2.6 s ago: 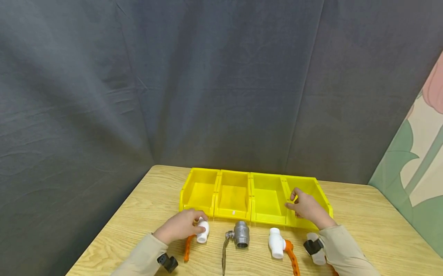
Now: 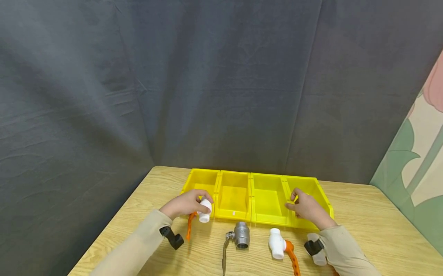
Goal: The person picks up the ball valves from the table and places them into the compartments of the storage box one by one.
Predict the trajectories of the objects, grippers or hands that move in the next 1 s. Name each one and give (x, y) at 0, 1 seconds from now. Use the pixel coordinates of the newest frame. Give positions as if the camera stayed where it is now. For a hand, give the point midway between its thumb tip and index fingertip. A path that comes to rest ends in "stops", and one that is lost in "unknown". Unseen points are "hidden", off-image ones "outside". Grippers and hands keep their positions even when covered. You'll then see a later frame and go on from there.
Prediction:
white plastic ball valve with orange handle: (204, 211) (204, 177)
left hand: (216, 208) (215, 172)

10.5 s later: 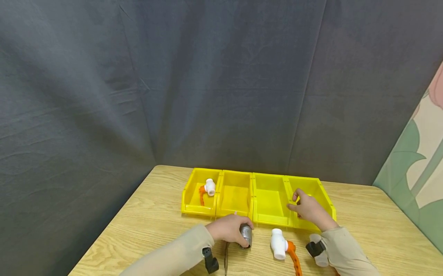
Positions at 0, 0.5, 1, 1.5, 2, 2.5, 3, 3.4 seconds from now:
steel ball valve with lever handle: (243, 235) (245, 236) (244, 236) (243, 237) (243, 237) (242, 234) (243, 204) hidden
left hand: (256, 239) (257, 240) (257, 240) (259, 236) (257, 236) (256, 231) (257, 201) unknown

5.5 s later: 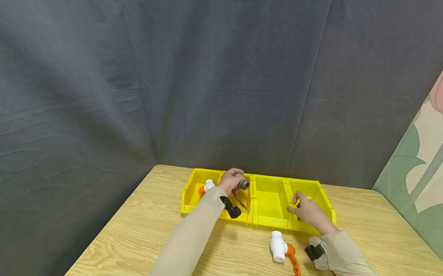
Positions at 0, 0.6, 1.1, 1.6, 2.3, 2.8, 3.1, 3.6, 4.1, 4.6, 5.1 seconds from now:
steel ball valve with lever handle: (240, 183) (240, 184) (240, 186) (239, 188) stops
left hand: (249, 175) (249, 177) (249, 179) (248, 180) (248, 183) (248, 185) (247, 185) (247, 187) (247, 185) (247, 183) (246, 176)

